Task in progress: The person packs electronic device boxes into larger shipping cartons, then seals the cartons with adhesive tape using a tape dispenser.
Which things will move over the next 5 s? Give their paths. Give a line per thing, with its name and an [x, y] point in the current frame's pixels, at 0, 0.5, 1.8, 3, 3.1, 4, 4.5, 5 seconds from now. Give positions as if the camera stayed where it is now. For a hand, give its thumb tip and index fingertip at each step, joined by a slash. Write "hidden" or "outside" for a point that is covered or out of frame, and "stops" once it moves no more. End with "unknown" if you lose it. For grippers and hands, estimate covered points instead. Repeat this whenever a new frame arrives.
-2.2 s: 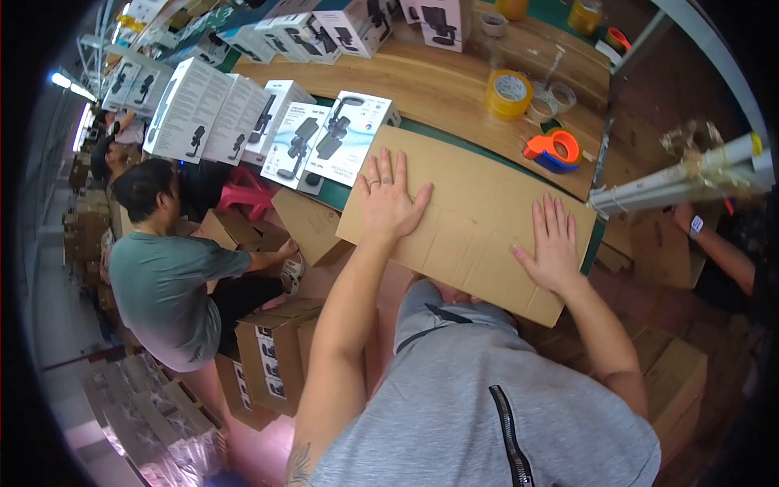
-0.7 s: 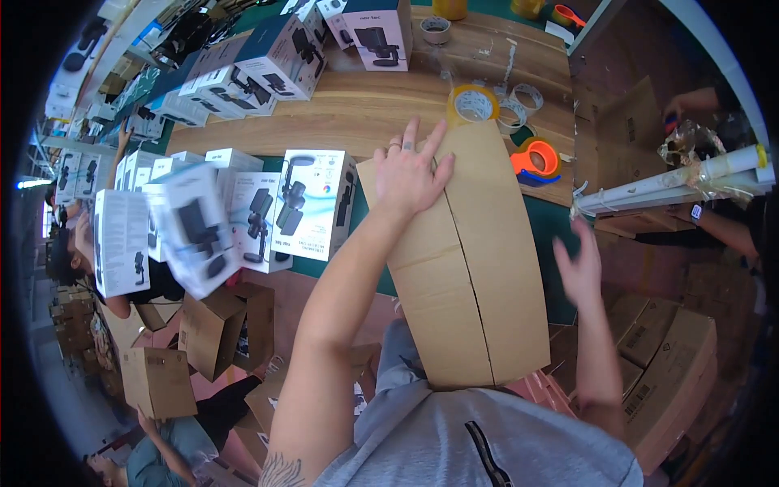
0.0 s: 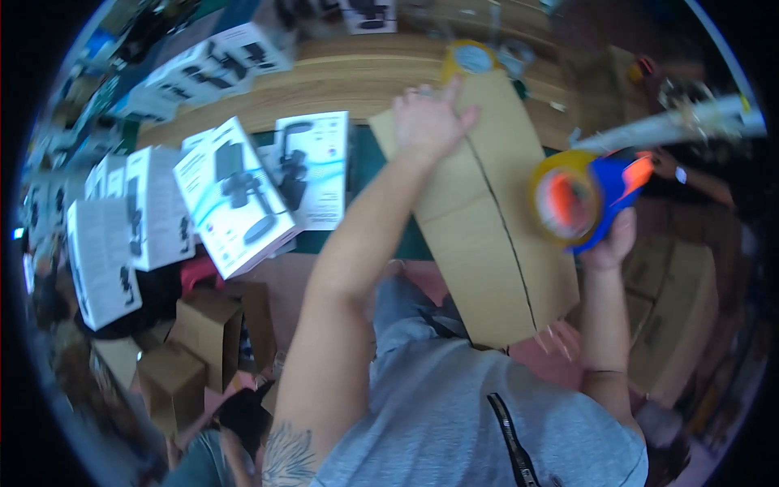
brown cardboard carton: [487, 213] [491, 212] [490, 201] [493, 219] [492, 219] [522, 263] stops
orange and blue tape dispenser: [587, 198] [509, 230] [503, 211] [544, 337] [539, 334] [548, 357] [540, 360] [530, 341]
left hand: [474, 109]/[453, 76] [494, 157]/[493, 182] [451, 77]/[436, 76] [505, 84]/[467, 60] [504, 85]/[467, 60] [554, 242]/[560, 190] [553, 242]/[560, 193] [545, 231]/[557, 189]
right hand: [623, 210]/[597, 179] [507, 244]/[505, 228] [499, 199]/[503, 222] [537, 337]/[544, 338] [535, 334]/[542, 338] [547, 364]/[546, 366] [539, 362]/[539, 369] [517, 333]/[533, 332]

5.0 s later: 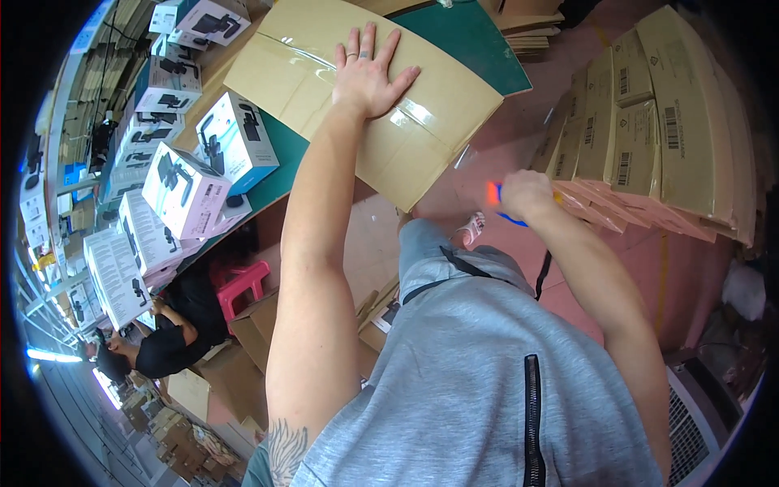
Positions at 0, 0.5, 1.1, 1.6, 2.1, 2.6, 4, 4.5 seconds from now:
brown cardboard carton: [363, 97] [363, 97] [363, 97] [363, 97] [363, 97] [363, 97] [363, 97] [339, 77]
orange and blue tape dispenser: [511, 201] [536, 226] [569, 170] [499, 227] [426, 227] [398, 237] [456, 298] [540, 150]
left hand: [415, 69]/[396, 29] [470, 135]/[470, 88] [468, 212]/[486, 197] [503, 131]/[508, 162] [517, 94]/[506, 96] [516, 109]/[530, 88] [426, 220]/[444, 213] [283, 30]/[264, 35]
right hand: [488, 198]/[515, 192] [533, 212]/[531, 225] [587, 175]/[575, 170] [471, 258]/[504, 233] [416, 226]/[422, 242] [394, 235]/[389, 251] [466, 288]/[456, 309] [536, 149]/[536, 149]

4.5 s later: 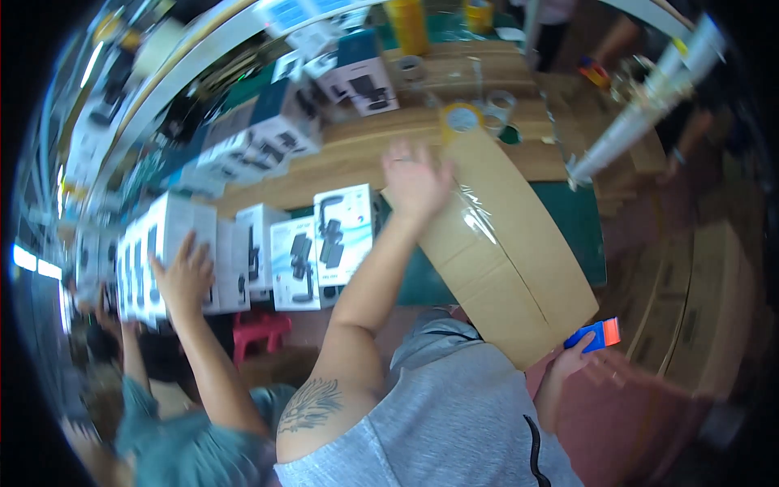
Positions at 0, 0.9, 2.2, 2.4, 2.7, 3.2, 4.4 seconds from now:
brown cardboard carton: [493, 250] [538, 245] stops
orange and blue tape dispenser: [593, 336] [589, 271] [494, 334] [475, 323] [456, 353] [451, 335] [453, 327]
left hand: [462, 174]/[437, 162] [532, 265]/[531, 251] [490, 306]/[489, 304] [469, 281]/[467, 288] [431, 174]/[428, 181] [447, 173]/[439, 176] [481, 209]/[472, 174]
right hand: [592, 337]/[589, 333] [597, 305]/[592, 260] [478, 352]/[503, 334] [465, 340]/[487, 324] [448, 362]/[466, 355] [445, 340]/[459, 346] [439, 340]/[451, 342]

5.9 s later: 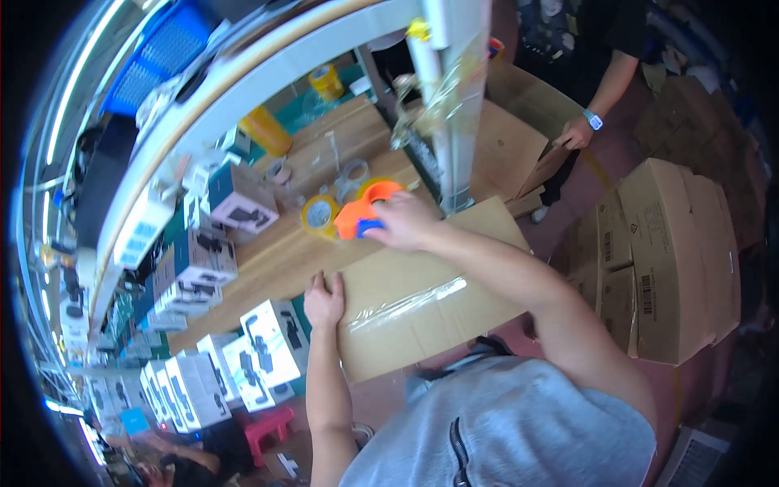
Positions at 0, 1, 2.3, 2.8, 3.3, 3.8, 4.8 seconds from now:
brown cardboard carton: [426, 292] [428, 287] [704, 188] [699, 210] stops
orange and blue tape dispenser: [369, 212] [379, 226] stops
left hand: [335, 275]/[318, 276] [299, 272]/[321, 269] [696, 145]/[660, 120] [544, 378]/[536, 367] [483, 459]/[483, 458] [494, 450]/[497, 447] outside
right hand: [375, 237]/[383, 216] [519, 272]/[532, 270] [754, 213]/[748, 217] [673, 326]/[666, 308] [484, 408]/[476, 395] [486, 351]/[486, 343] outside/[357, 475]

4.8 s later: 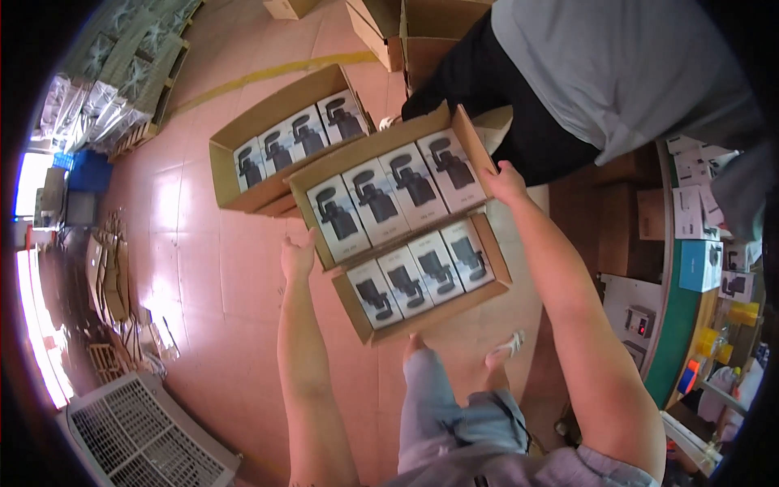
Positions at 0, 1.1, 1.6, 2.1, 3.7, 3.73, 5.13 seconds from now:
orange and blue tape dispenser: [689, 376] [689, 376] [689, 376] [689, 376] [689, 376] [689, 376] [686, 395]
brown cardboard carton: [392, 189] [390, 173] [436, 304] [665, 422] [661, 383] [662, 383] [657, 388]
left hand: [318, 232]/[296, 236] [283, 237]/[285, 236] [294, 309]/[293, 303] [680, 367]/[672, 359] [686, 350]/[702, 318] [687, 350]/[703, 317] [689, 354]/[701, 328]
right hand: [488, 170]/[505, 166] [492, 149]/[492, 147] [556, 349]/[553, 355] outside [646, 427]/[656, 433] [647, 428]/[656, 435] [682, 393]/[680, 382]

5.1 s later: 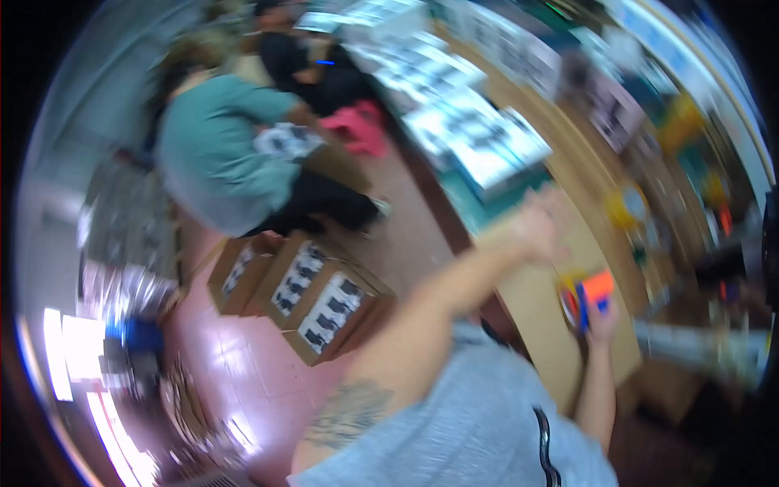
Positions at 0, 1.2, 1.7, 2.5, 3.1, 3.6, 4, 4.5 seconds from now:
orange and blue tape dispenser: [587, 298] [557, 268] [559, 267] [553, 253] [548, 260] [551, 265] [555, 272] [604, 399]
brown cardboard carton: [560, 310] [553, 298] [553, 298] [547, 296] [549, 311] [558, 304] [554, 305] [552, 309]
left hand: [564, 248]/[564, 208] [543, 228]/[545, 241] [512, 188]/[513, 199] [515, 189]/[485, 195] [480, 180]/[483, 173] [523, 200]/[507, 205] [529, 188]/[497, 198] [524, 189]/[491, 190]
right hand: [581, 299]/[584, 285] [548, 269]/[564, 281] [545, 262]/[570, 286] [536, 246]/[568, 256] [539, 245]/[565, 252] [536, 251]/[558, 260] [542, 260]/[564, 276] [598, 401]/[608, 408]

